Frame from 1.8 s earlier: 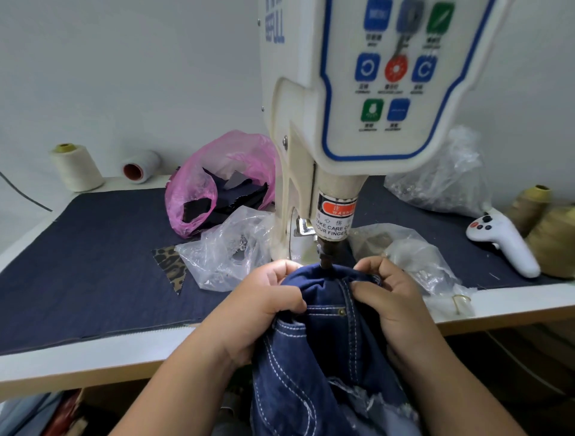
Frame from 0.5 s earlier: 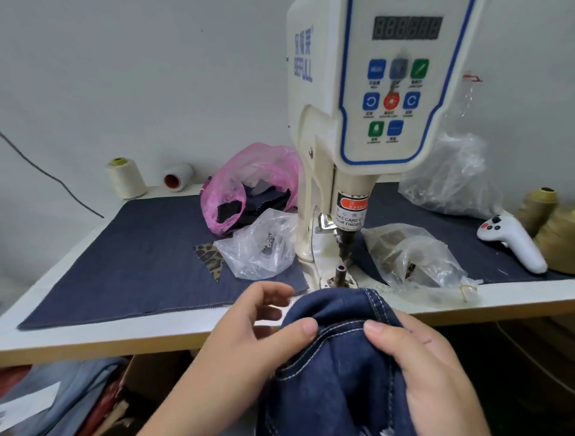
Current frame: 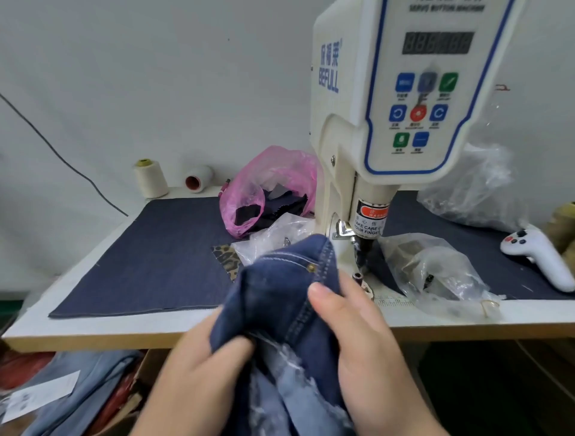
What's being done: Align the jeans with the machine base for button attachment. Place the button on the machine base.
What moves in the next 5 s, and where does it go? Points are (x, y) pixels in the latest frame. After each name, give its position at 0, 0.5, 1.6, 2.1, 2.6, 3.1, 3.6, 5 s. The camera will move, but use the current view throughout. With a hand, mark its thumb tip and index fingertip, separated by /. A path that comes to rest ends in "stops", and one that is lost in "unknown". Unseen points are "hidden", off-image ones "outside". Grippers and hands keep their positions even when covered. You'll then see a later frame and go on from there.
blue denim shorts: (283, 342) (200, 209) (209, 248) stops
right hand: (299, 293)/(280, 265) (302, 348)/(292, 316) (451, 288)/(433, 293) (431, 280)/(416, 285) (429, 274)/(427, 288) (433, 276)/(431, 291) (432, 281)/(432, 295) (430, 283)/(430, 293)

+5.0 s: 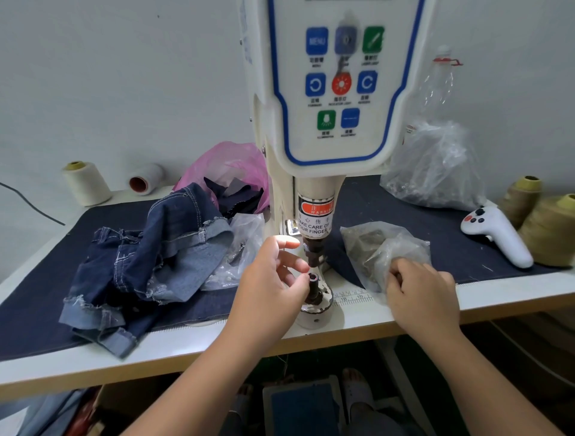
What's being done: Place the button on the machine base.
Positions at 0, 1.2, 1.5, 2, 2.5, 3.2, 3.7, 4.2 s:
left hand: (304, 273)/(302, 249) (267, 282)/(272, 271) (268, 284)/(273, 273) (269, 284)/(273, 275) (270, 286)/(273, 277) (270, 286)/(274, 278) stops
right hand: (393, 273)/(392, 284) (359, 251)/(361, 253) (329, 263)/(342, 257) (312, 269)/(320, 260) (313, 272)/(324, 263) (310, 268)/(322, 264) (317, 273)/(321, 271) (319, 275)/(329, 272)

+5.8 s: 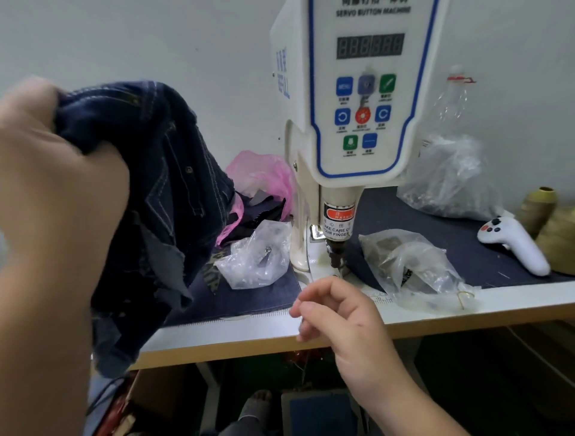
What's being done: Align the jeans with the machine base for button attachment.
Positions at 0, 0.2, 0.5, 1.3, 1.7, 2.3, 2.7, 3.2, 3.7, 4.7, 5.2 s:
blue denim shorts: hidden (205, 279) (289, 354) (392, 370) (372, 388) (362, 362) (335, 353) (332, 360) (332, 341) (332, 343) (333, 346)
right hand: (299, 310)/(292, 304) (287, 285)/(256, 281) (310, 290)/(280, 269) (444, 331)/(426, 317) (374, 331)/(365, 307) (366, 282)/(365, 297) (348, 287)/(355, 297) (358, 329)/(360, 330) (344, 284)/(351, 291) (352, 282)/(353, 290) (354, 281)/(355, 290)

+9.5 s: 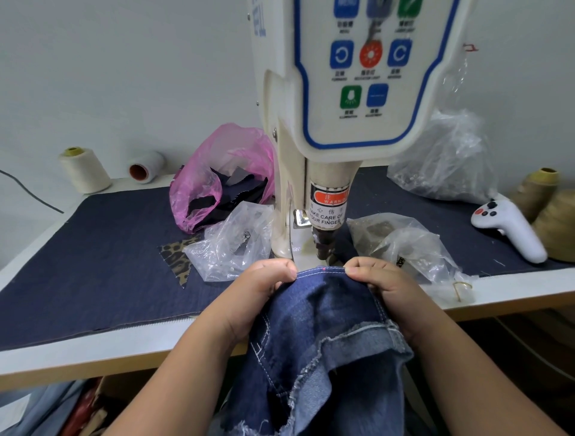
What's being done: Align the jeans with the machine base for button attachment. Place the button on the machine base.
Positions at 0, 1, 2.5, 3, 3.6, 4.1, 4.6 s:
blue denim shorts: (323, 351) (323, 353) (343, 372) (198, 431) (159, 228) (145, 240) (145, 240)
small brass rivet button: hidden hidden (334, 291) (185, 298) hidden hidden hidden
left hand: (299, 281)/(288, 288) (296, 279)/(287, 287) (314, 314)/(305, 321) unknown
right hand: (345, 275)/(345, 282) (345, 273)/(346, 282) (364, 291)/(354, 288) (249, 315)/(234, 294) (384, 337)/(368, 335) (430, 265)/(413, 266) (397, 271)/(400, 280)

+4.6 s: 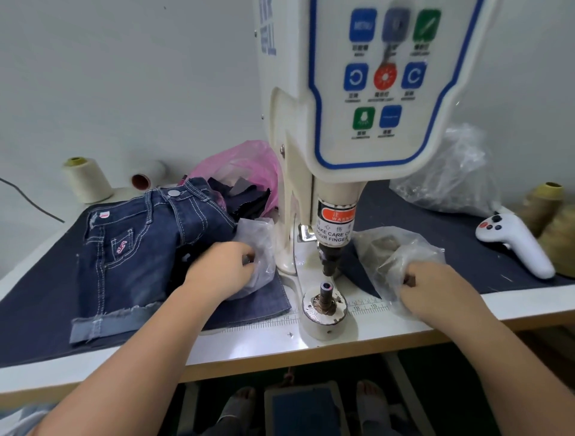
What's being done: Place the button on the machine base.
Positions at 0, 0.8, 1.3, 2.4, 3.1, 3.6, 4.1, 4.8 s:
left hand: (247, 257)/(246, 270) (243, 244)/(248, 249) (244, 244)/(249, 248) (325, 281)/(329, 289) (318, 274)/(319, 274) (314, 276)/(314, 278) (327, 292)/(330, 293) (322, 299)/(327, 296)
right hand: (403, 286)/(406, 296) (406, 280)/(404, 289) (406, 274)/(408, 289) (406, 280)/(409, 295) (407, 280)/(407, 290) (333, 280)/(333, 292) (328, 277)/(327, 286) (325, 282)/(324, 284)

